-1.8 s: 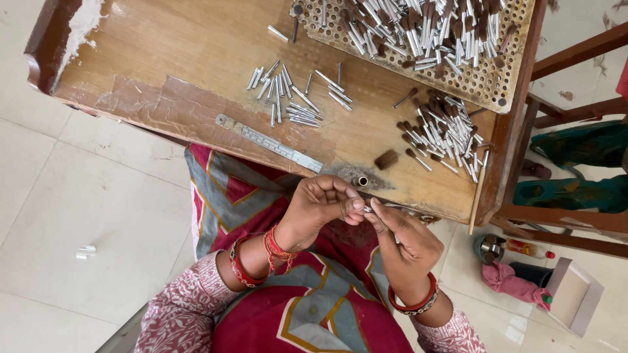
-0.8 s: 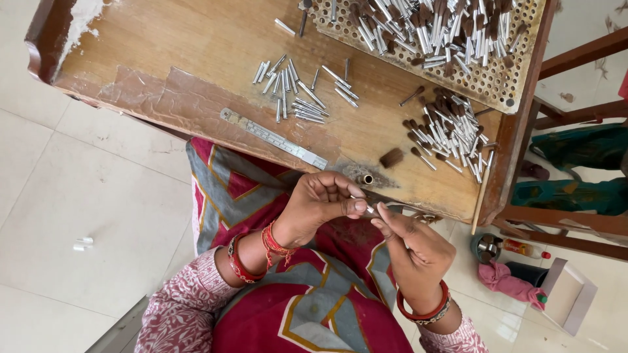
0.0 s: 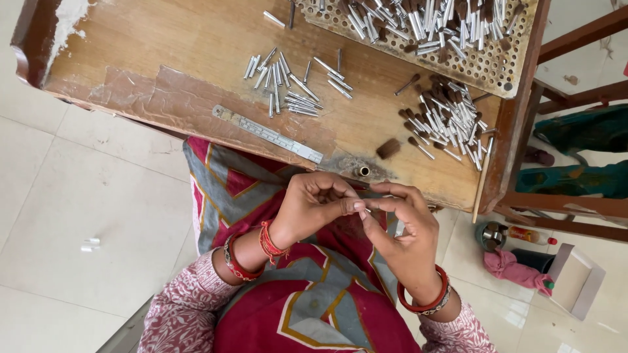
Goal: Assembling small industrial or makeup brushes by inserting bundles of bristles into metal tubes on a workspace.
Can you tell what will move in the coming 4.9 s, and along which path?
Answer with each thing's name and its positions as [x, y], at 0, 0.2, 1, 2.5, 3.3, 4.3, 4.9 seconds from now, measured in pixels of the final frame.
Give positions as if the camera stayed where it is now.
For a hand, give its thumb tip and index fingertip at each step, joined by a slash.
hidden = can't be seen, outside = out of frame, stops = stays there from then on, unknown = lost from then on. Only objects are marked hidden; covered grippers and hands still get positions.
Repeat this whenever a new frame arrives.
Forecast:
small brush with silver ferrule: [363, 208] [361, 204] [363, 202] [363, 204] [345, 177] [330, 176] [353, 203]
thin silver rod: [489, 148] [489, 148] [489, 148] [489, 148] hidden [516, 170] [366, 215]
left hand: [355, 204]/[355, 202] [353, 201]/[352, 200] [351, 195]/[353, 195] [353, 202]/[355, 194] [340, 178]/[337, 171] [329, 177]/[329, 174] [353, 212]/[359, 200]
right hand: [364, 216]/[367, 202] [368, 212]/[370, 204] [369, 212]/[375, 199] [373, 216]/[382, 203] [464, 174]/[489, 163] [485, 193]/[522, 187] [377, 232]/[373, 213]

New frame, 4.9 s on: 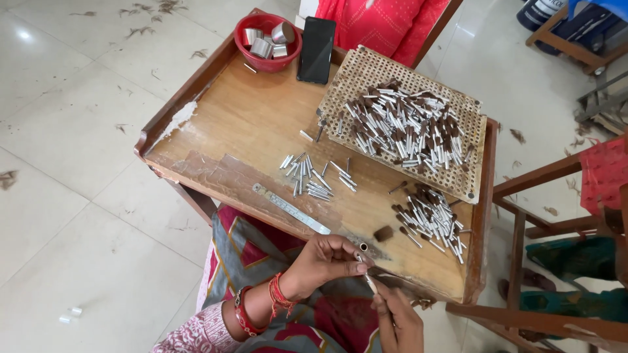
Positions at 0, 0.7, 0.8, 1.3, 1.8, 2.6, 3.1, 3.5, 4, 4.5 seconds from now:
small brush with silver ferrule: [360, 261] [351, 244] [351, 245] [357, 252] [363, 251] [373, 264] [371, 264] [380, 268] [341, 251] [338, 249]
thin silver rod: [371, 284] [372, 268] [370, 268] [366, 269] [471, 232] stops
left hand: [360, 268]/[365, 259] [346, 242]/[347, 238] [347, 244]/[348, 239] [355, 253]/[352, 251] [359, 258]/[361, 250] [366, 275]/[365, 266] [363, 276]/[364, 257] [330, 281]/[347, 268] [311, 244]/[316, 222] [306, 251]/[318, 231]
right hand: [380, 298]/[377, 280] [378, 277]/[375, 259] [377, 277]/[373, 258] [370, 276]/[370, 265] [447, 251]/[451, 238] [378, 265]/[376, 261] [372, 272]/[374, 267] [379, 272]/[377, 271] [349, 262]/[350, 250] [345, 260]/[344, 248]

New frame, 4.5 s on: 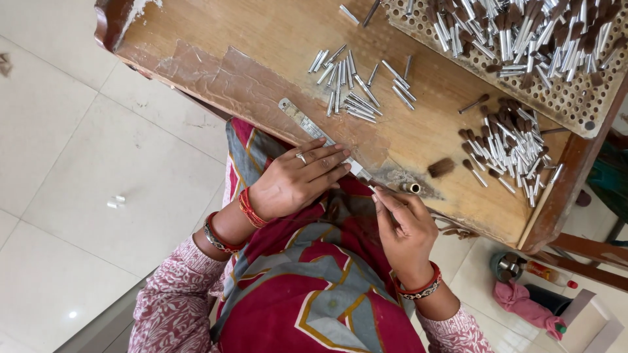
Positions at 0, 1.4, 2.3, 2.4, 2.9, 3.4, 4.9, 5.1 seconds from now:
small brush with silver ferrule: [370, 186] [384, 210] [456, 137] hidden hidden hidden hidden hidden
thick bundle of brown bristles: [441, 168] [441, 168] [441, 168] [441, 168] [437, 179] [428, 190] [435, 163] [438, 165]
left hand: [330, 187]/[347, 164] [375, 220]/[378, 211] [437, 143]/[447, 136] [446, 140]/[453, 132] [434, 160]/[435, 149] [428, 179]/[436, 175] [430, 165]/[443, 151] [428, 177]/[442, 158]
right hand: [377, 199]/[379, 186] [393, 216]/[393, 203] [454, 191]/[464, 165] [443, 190]/[448, 156] [440, 201]/[451, 176] [449, 220]/[434, 195] [431, 205]/[437, 193] [431, 206]/[434, 194]

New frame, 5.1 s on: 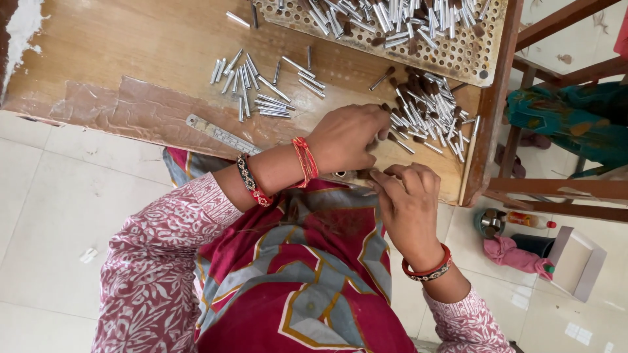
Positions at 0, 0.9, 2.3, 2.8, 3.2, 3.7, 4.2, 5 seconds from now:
small brass cylinder mould: [339, 174] [339, 174] [339, 174] [339, 174] [339, 174] [339, 174] [339, 174] [352, 181]
thin tuft of brown bristles: [364, 175] [364, 181] [369, 176] [364, 180] [365, 189] [354, 205] [352, 206] [357, 183]
left hand: [368, 158]/[376, 137] [371, 148]/[366, 131] [370, 161]/[375, 148] [378, 145]/[377, 128] [326, 165]/[317, 155] [345, 208]/[347, 204] [349, 215]/[351, 211] [339, 189]/[347, 173]
right hand: [375, 185]/[374, 173] [372, 191]/[371, 178] [374, 184]/[374, 173] [373, 189]/[371, 180] [367, 194]/[366, 187] [361, 214]/[362, 206] [354, 219]/[357, 207] [367, 185]/[366, 178]

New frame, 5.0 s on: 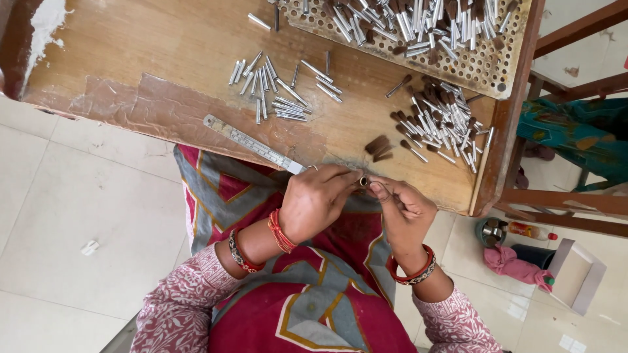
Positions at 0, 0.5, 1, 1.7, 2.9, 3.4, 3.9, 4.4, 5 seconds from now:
small brass cylinder mould: [363, 181] [364, 182] [366, 185] [361, 179] [351, 179] [351, 181] [349, 182] [349, 181] [356, 178]
left hand: [350, 188]/[359, 173] [350, 189]/[358, 178] [354, 192]/[359, 158] [328, 116]/[330, 109] [276, 131]/[274, 126] [304, 170]/[304, 154] [352, 196]/[351, 172] [353, 194]/[349, 171] [359, 191]/[354, 173]
right hand: [376, 186]/[376, 179] [365, 192]/[369, 172] [366, 199]/[375, 172] [357, 189]/[369, 176] [348, 189]/[357, 176] [347, 191]/[356, 177] [347, 194]/[354, 178] [348, 195]/[355, 177] [356, 195]/[361, 177]

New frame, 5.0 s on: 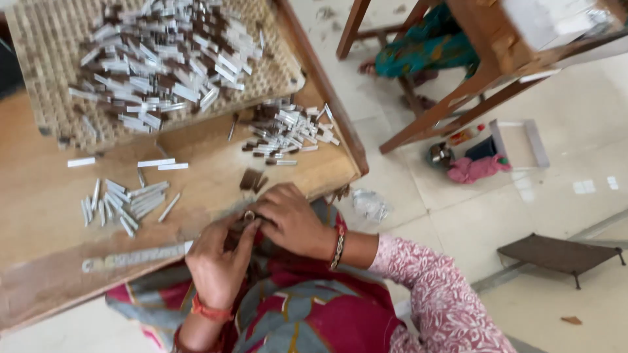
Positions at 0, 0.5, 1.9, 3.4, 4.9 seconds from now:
thin tuft of brown bristles: hidden hidden [245, 213] [269, 235] [272, 231]
left hand: [251, 226]/[235, 216] [252, 231]/[237, 221] [251, 228]/[244, 220] [256, 242]/[260, 241] [111, 212]/[110, 210]
right hand: [262, 228]/[253, 211] [260, 233]/[252, 216] [253, 216]/[249, 209] [287, 235]/[284, 230] [282, 230]/[277, 222]

